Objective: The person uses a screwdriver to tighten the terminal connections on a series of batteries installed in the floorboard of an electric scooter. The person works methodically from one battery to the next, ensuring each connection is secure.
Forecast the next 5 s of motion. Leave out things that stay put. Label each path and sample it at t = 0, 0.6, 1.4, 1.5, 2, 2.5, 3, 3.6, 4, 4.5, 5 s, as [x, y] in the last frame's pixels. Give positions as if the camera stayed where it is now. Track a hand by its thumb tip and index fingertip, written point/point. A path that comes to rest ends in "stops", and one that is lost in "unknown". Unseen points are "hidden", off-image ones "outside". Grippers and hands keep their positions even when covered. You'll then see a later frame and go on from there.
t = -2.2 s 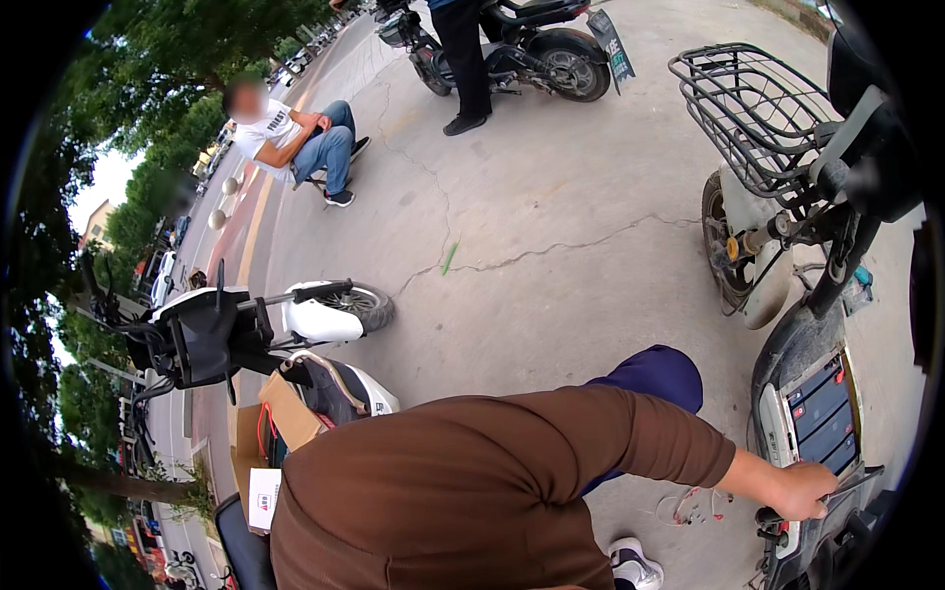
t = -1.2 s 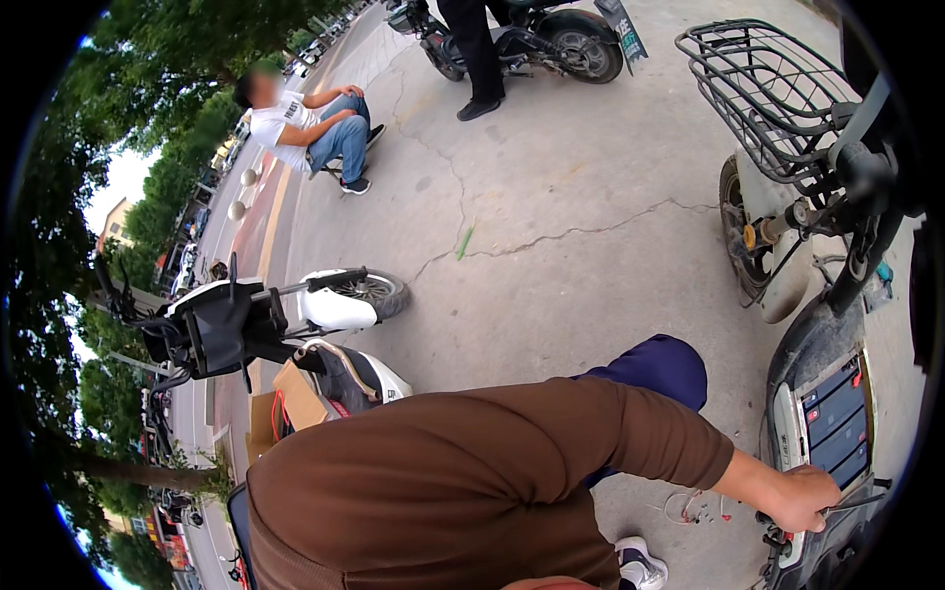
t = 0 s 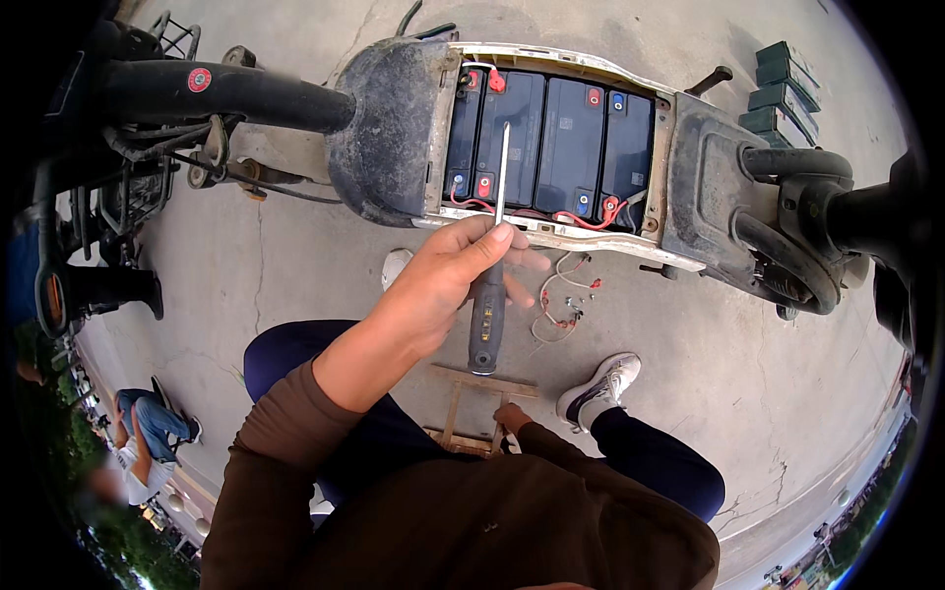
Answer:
black-handled screwdriver: [490, 280] [508, 303] [588, 337] [587, 332] [583, 295] [588, 324] [728, 382] [739, 353] [727, 361] [720, 358] [670, 300]
small terminal screw: hidden hidden hidden hidden hidden hidden hidden [708, 319] [692, 330] [681, 332] [608, 276]
left hand: [509, 223]/[528, 245] [524, 255]/[543, 269] [492, 298]/[514, 260] [495, 298]/[517, 262] [415, 201]/[451, 184] [428, 84]/[441, 76] [461, 84]/[463, 71] [486, 78]/[473, 53] [478, 68]/[473, 59] [476, 62]/[462, 56] [465, 62]/[466, 54]
right hand: [492, 420]/[496, 427] [503, 360]/[506, 361] [574, 330]/[574, 333] [574, 325]/[574, 327] [569, 296]/[574, 299] [570, 324]/[578, 325] [677, 367]/[686, 359] [704, 331]/[706, 320] [688, 342]/[689, 337] [678, 346]/[684, 335] [616, 295]/[624, 284]

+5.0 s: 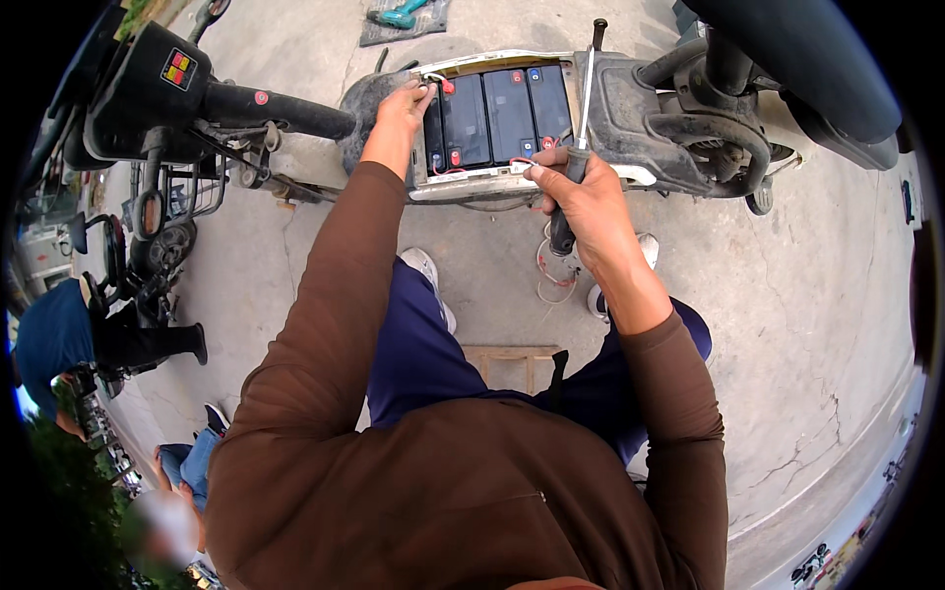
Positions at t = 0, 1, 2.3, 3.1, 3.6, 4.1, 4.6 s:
black-handled screwdriver: [576, 165] [449, 86] [504, 119] [478, 125] [472, 115] [438, 91] [424, 71]
scooter battery lead wire: [434, 78] [444, 97] [446, 87] [445, 87] [445, 87] [441, 84] [434, 86]
small terminal screw: [524, 162] [446, 103] [451, 101] [450, 103] [450, 103] hidden hidden
left hand: [423, 86]/[423, 80] [449, 110]/[451, 102] [452, 111]/[448, 101] [450, 111]/[449, 99] [450, 111]/[448, 100] [446, 96]/[442, 89] [433, 97]/[429, 89]
right hand: [534, 172]/[540, 166] [452, 101]/[456, 95] [490, 128]/[502, 130] [487, 136]/[483, 118] [483, 118]/[485, 100] [456, 101]/[450, 79] [432, 73]/[431, 58]

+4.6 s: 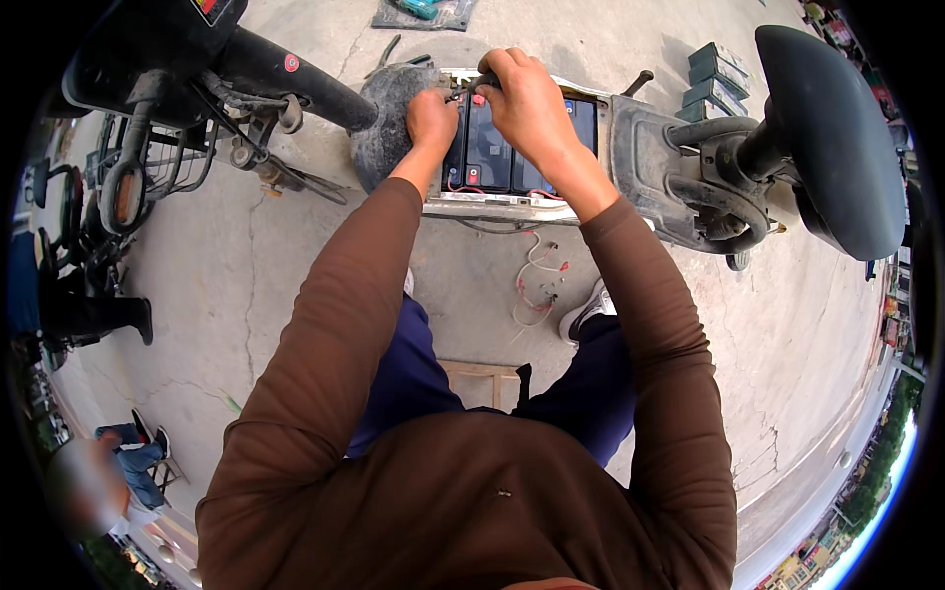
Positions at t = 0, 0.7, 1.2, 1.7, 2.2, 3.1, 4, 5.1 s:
black-handled screwdriver: [480, 81] [479, 71] [470, 53] [471, 51] [458, 65] [474, 54] [458, 67] [456, 60]
left hand: [455, 103]/[451, 93] [453, 101]/[451, 100] [449, 103]/[452, 95] [451, 97]/[462, 90] [424, 71]/[432, 55] [364, 105]/[366, 83] [364, 103]/[366, 80] [371, 98]/[369, 78]
right hand: [487, 86]/[492, 70] [480, 80]/[484, 66] [468, 54]/[474, 43] [470, 52]/[476, 38] [441, 34]/[462, 29] [465, 31]/[472, 21] [468, 53]/[453, 33] [447, 41]/[454, 26]

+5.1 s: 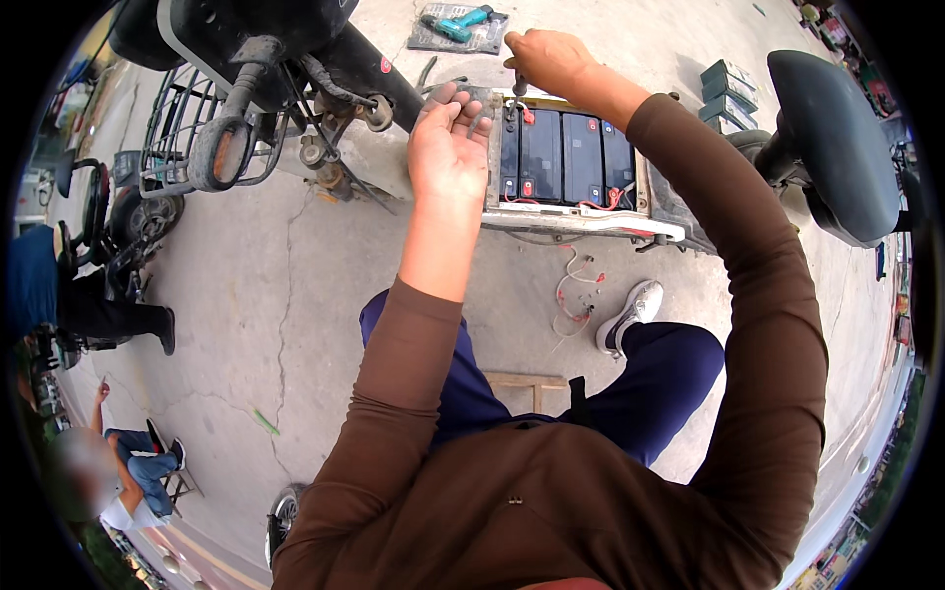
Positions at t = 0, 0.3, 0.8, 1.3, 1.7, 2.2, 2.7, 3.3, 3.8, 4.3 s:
black-handled screwdriver: [520, 81] [524, 81] [529, 82] [514, 85] [515, 84] [530, 73] [511, 79] [515, 89] [563, 63] [686, 295]
left hand: [456, 108]/[451, 90] [459, 106]/[453, 88] [456, 103]/[453, 87] [455, 106]/[451, 89] [475, 123]/[471, 104] [493, 126]/[495, 111] [507, 151]/[511, 135] [492, 163]/[496, 144] [436, 132]/[439, 113] [452, 130]/[454, 112]
right hand: [512, 63]/[518, 51] [512, 64]/[521, 53] [516, 57]/[530, 53] [503, 73]/[523, 61] [511, 49]/[527, 57] [519, 46]/[500, 41] [491, 16]/[475, 18] [503, 21]/[492, 24] outside [726, 225]/[707, 218]

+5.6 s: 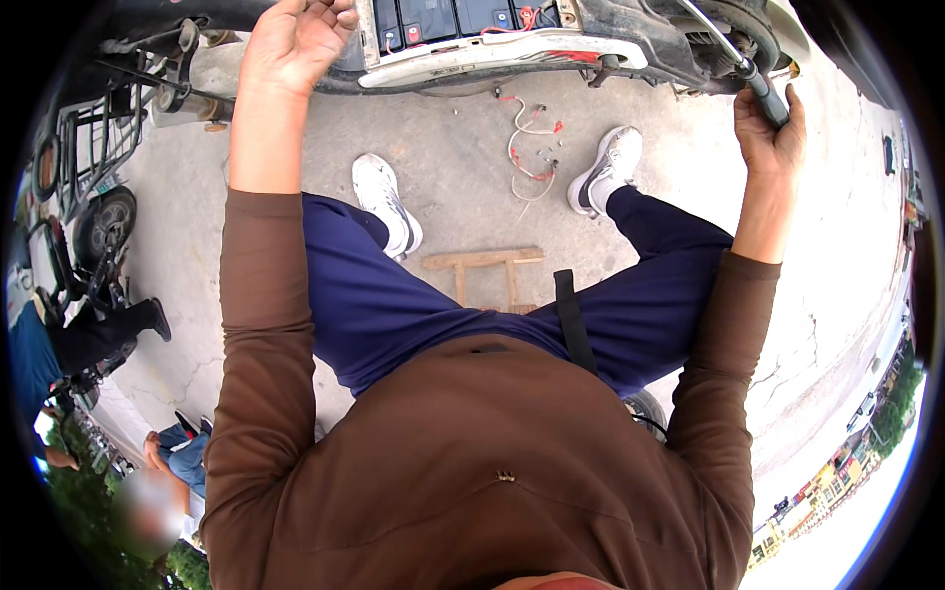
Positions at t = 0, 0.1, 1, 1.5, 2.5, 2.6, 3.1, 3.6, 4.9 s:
black-handled screwdriver: [753, 80] [754, 100] [655, 112] [598, 150] [514, 224] [520, 223] [547, 217] [536, 207] [539, 219]
right hand: [783, 89]/[762, 77] [778, 90]/[761, 80] [671, 31]/[668, 26] [594, 108]/[593, 108] [502, 192]/[501, 189] [505, 199]/[505, 197] [537, 182]/[539, 182] stops

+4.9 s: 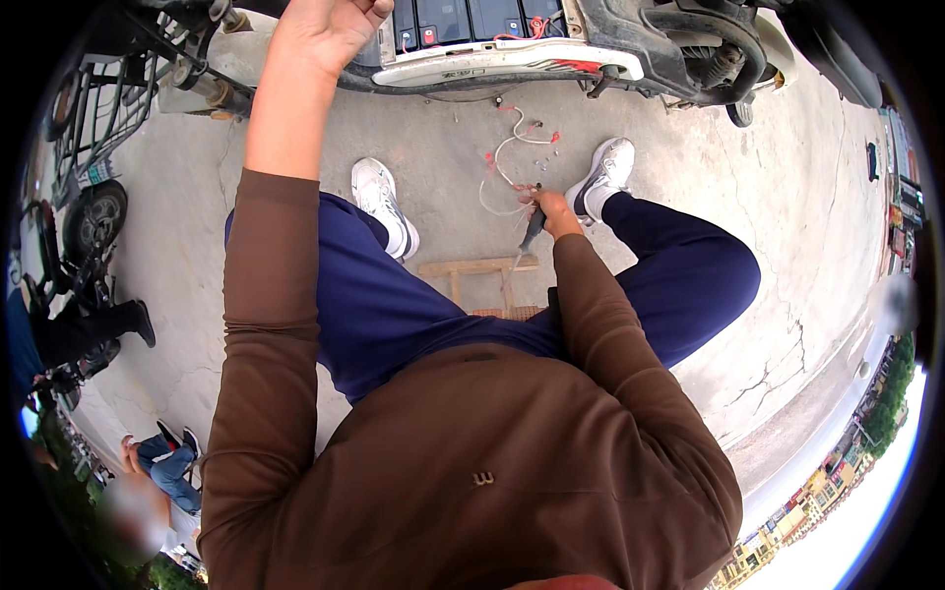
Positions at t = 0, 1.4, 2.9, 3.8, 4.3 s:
black-handled screwdriver: [533, 229] [540, 155] [448, 91] [467, 97] [477, 97]
left hand: outside [564, 124]/[555, 159] [430, 48]/[478, 78] [457, 52]/[491, 81] [474, 57]/[502, 89]
right hand: [530, 189]/[528, 192] [666, 134]/[664, 136] [571, 216]/[570, 216] [549, 213]/[547, 206] [546, 210]/[544, 206]

